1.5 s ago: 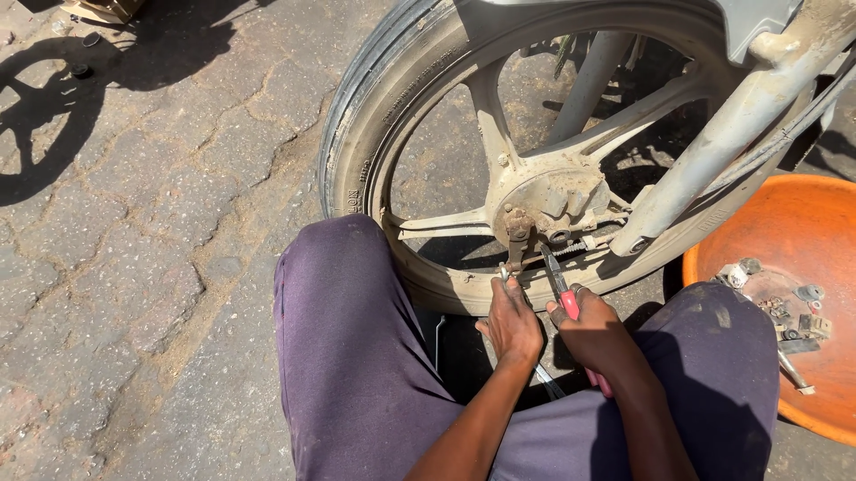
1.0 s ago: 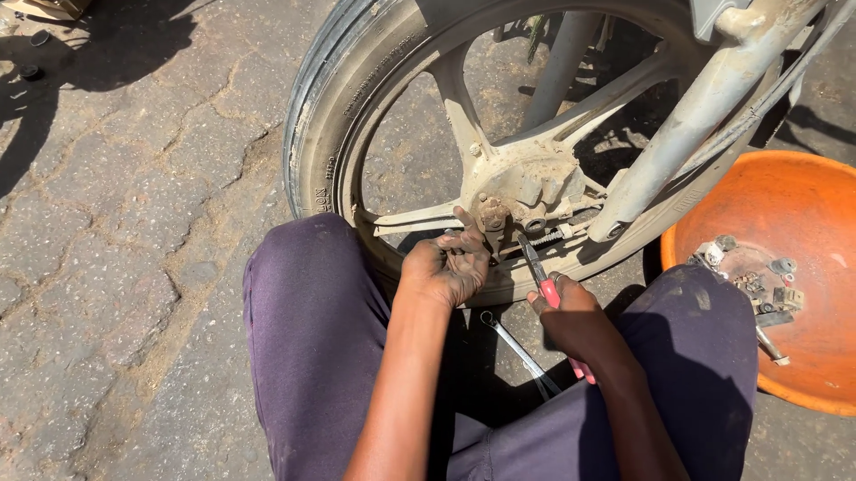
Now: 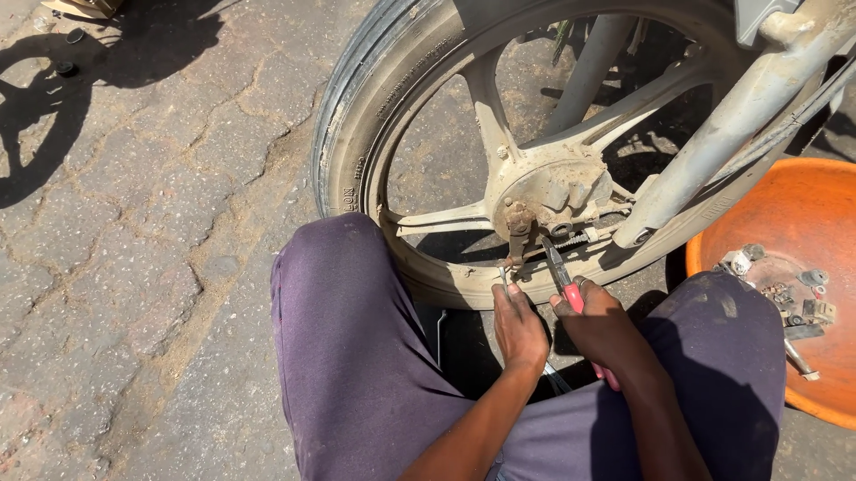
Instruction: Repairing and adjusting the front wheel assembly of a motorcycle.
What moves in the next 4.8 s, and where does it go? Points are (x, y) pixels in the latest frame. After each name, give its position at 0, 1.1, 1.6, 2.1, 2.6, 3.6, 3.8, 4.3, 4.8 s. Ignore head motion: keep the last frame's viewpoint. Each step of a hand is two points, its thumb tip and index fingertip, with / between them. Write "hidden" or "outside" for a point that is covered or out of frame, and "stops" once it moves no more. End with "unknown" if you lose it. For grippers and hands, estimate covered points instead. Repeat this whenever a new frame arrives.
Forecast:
small silver spanner: (506, 282) (513, 277) (490, 259) (497, 270) (496, 289) (502, 296) (501, 297) (502, 287) (504, 287)
left hand: (512, 284)/(512, 290) (526, 294)/(516, 288) (495, 253)/(502, 244) (492, 263)/(500, 252) (520, 333)/(478, 298) (516, 337)/(498, 310) (524, 341)/(488, 305) (509, 322)/(488, 292) (509, 317)/(492, 282)
right hand: (553, 298)/(568, 303) (564, 310)/(576, 299) (568, 308)/(571, 296) (549, 306)/(561, 306) (535, 308)/(549, 316) (544, 308)/(556, 319) (545, 308)/(556, 319) (547, 307)/(558, 315) (553, 308)/(576, 317)

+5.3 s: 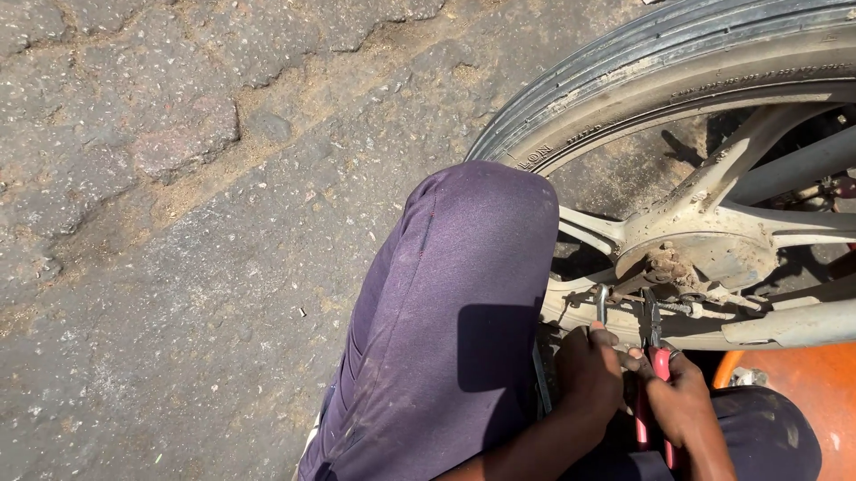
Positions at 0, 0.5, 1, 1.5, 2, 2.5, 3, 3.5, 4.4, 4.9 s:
red-handled pliers: (655, 361) (650, 355) (649, 373) (661, 372) (686, 361) (612, 333) (622, 375) (597, 322) (608, 335) (699, 385)
small silver spanner: (602, 310) (605, 275) (605, 309) (543, 387) (538, 380) (553, 350) hidden hidden hidden (576, 417)
left hand: (605, 331)/(603, 345) (602, 274)/(603, 271) (592, 295)/(609, 303) (563, 395)/(556, 399) (556, 390)/(529, 386) (561, 383)/(541, 371) (571, 351)/(578, 347) (590, 378)/(561, 379) (551, 331)/(545, 328) (597, 284)/(591, 275)
right hand: (633, 354)/(633, 362) (630, 355)/(628, 359) (626, 382)/(623, 375) (685, 387)/(664, 378) (668, 361)/(654, 352) (618, 335)/(609, 341) (626, 376)/(613, 368) (587, 362)/(609, 331) (599, 365)/(623, 353) (680, 447)/(669, 424)

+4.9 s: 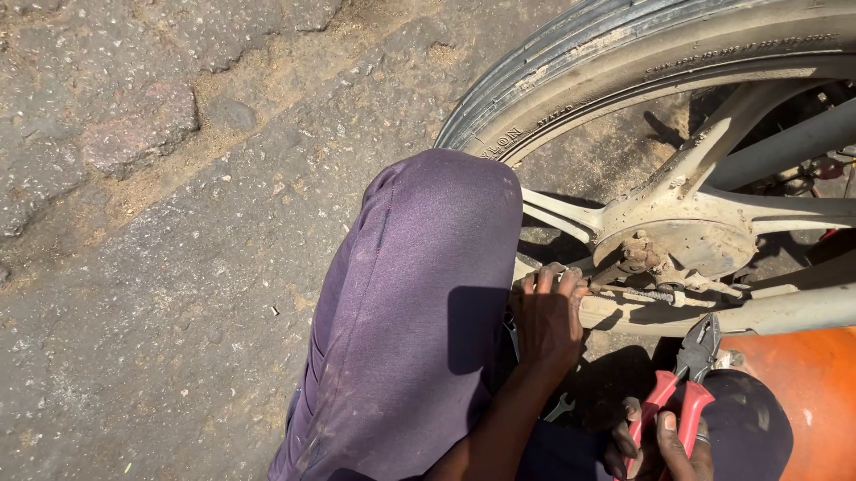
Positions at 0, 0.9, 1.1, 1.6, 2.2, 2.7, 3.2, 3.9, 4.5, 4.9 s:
red-handled pliers: (681, 389) (650, 377) (664, 382) (592, 346) (621, 353) (625, 389) stops
motorcycle front wheel: (671, 235) (671, 235) (671, 235) (671, 235) (671, 235) (671, 235) (667, 238) (668, 241) (663, 253) (665, 238)
drum brake plate with lever: (678, 250) (678, 250) (678, 250) (678, 250) (663, 263) (654, 248) (637, 243) (647, 252) (649, 263) (643, 245)
front fork with silver fender: (813, 310) (813, 310) (813, 310) (813, 310) (813, 310) (813, 310) outside outside outside outside
left hand: (580, 284)/(574, 274) (506, 289)/(512, 292) (502, 296)/(523, 300) (507, 297)/(530, 308) (646, 270)/(602, 249) (669, 230)/(612, 282) (652, 237)/(608, 253) (675, 242)/(639, 270) (686, 262)/(643, 301) (673, 271)/(611, 262)
right hand: (661, 450)/(650, 425) (662, 390)/(624, 365) (663, 389)/(629, 363) (656, 383)/(614, 356) (646, 380)/(599, 351) (771, 386)/(706, 357) outside/(797, 302) (844, 331)/(796, 292) (812, 343)/(771, 307) (849, 326)/(811, 328)

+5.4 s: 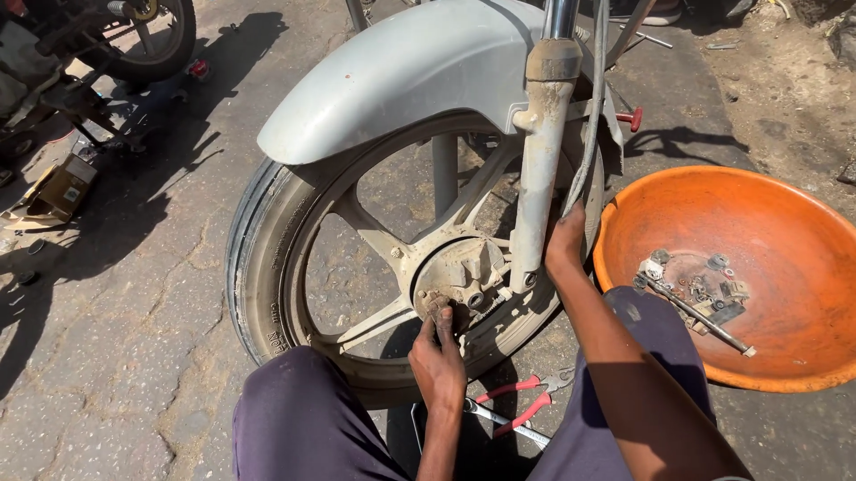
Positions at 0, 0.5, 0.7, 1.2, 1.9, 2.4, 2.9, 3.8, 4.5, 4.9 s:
motorcycle front wheel: (448, 274) (452, 270) (447, 275) (443, 274) (419, 280) (411, 288) (430, 301) (426, 297) (424, 293) (433, 290)
drum brake plate with lever: (461, 279) (464, 276) (459, 280) (455, 283) (448, 287) (434, 295) (455, 308) (443, 301) (439, 299) (447, 293)
front fork with silver fender: (542, 120) (552, 114) (547, 109) (545, 115) (524, 98) (524, 101) (541, 125) (548, 131) stops
left hand: (447, 309)/(433, 318) (454, 298)/(434, 313) (446, 306)/(433, 316) (429, 317)/(405, 323) (278, 337)/(203, 316) (253, 354)/(186, 327) (256, 328)/(204, 318) (419, 314)/(432, 345) (416, 318)/(435, 335) (414, 312)/(443, 334)
right hand: (565, 206)/(562, 202) (557, 198)/(549, 193) (553, 201)/(552, 199) (559, 217)/(546, 219) (528, 224)/(519, 225) (525, 238)/(533, 247) (489, 278)/(511, 294) (483, 277)/(480, 276) (484, 276)/(492, 275) (492, 275)/(494, 271)

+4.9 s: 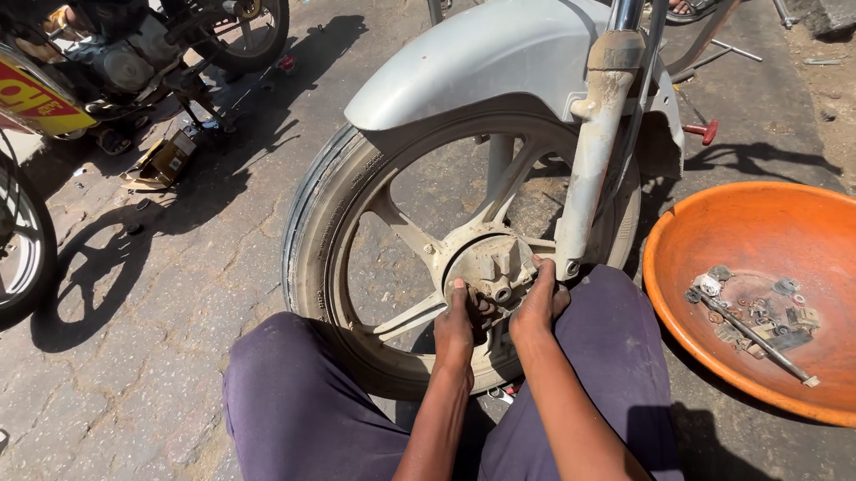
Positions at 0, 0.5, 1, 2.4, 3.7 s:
motorcycle front wheel: (477, 267) (485, 270) (480, 272) (471, 252) (497, 245)
drum brake plate with lever: (491, 274) (498, 277) (494, 279) (490, 260) (516, 253)
front fork with silver fender: (599, 110) (599, 110) (599, 110) (559, 82) (582, 98)
left hand: (456, 282)/(482, 310) (461, 282)/(493, 299) (460, 295)/(481, 305) (342, 309)/(292, 280) (380, 271)/(333, 245)
right hand: (536, 258)/(540, 259) (539, 261)/(546, 259) (540, 262)/(543, 260) (531, 174)/(548, 178) (538, 162)/(554, 181)

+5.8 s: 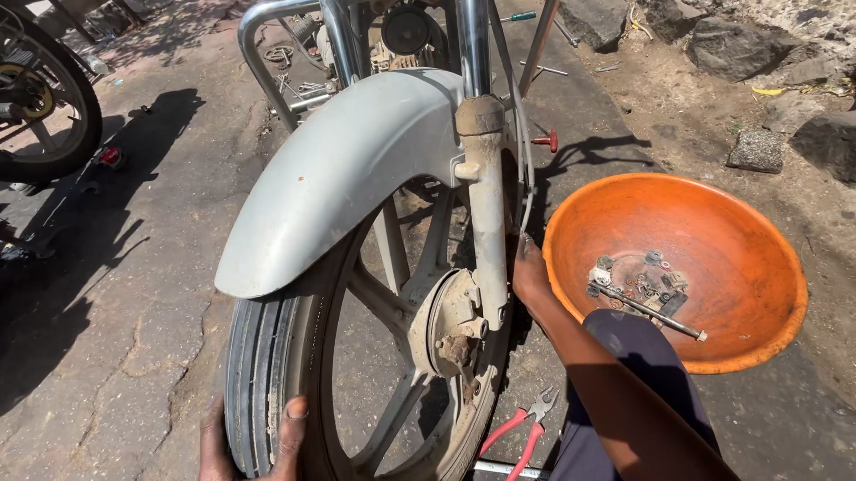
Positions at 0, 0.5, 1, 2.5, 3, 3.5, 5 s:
motorcycle front wheel: (435, 321) (435, 335) (437, 326) hidden (440, 321) (461, 318) (434, 347)
drum brake plate with lever: (456, 325) (453, 340) (454, 327) hidden hidden hidden (459, 346)
front fork with silver fender: (480, 171) (489, 178) (512, 173) stops
right hand: (517, 240)/(516, 239) (539, 275)/(529, 290) (466, 380)/(472, 393) unknown

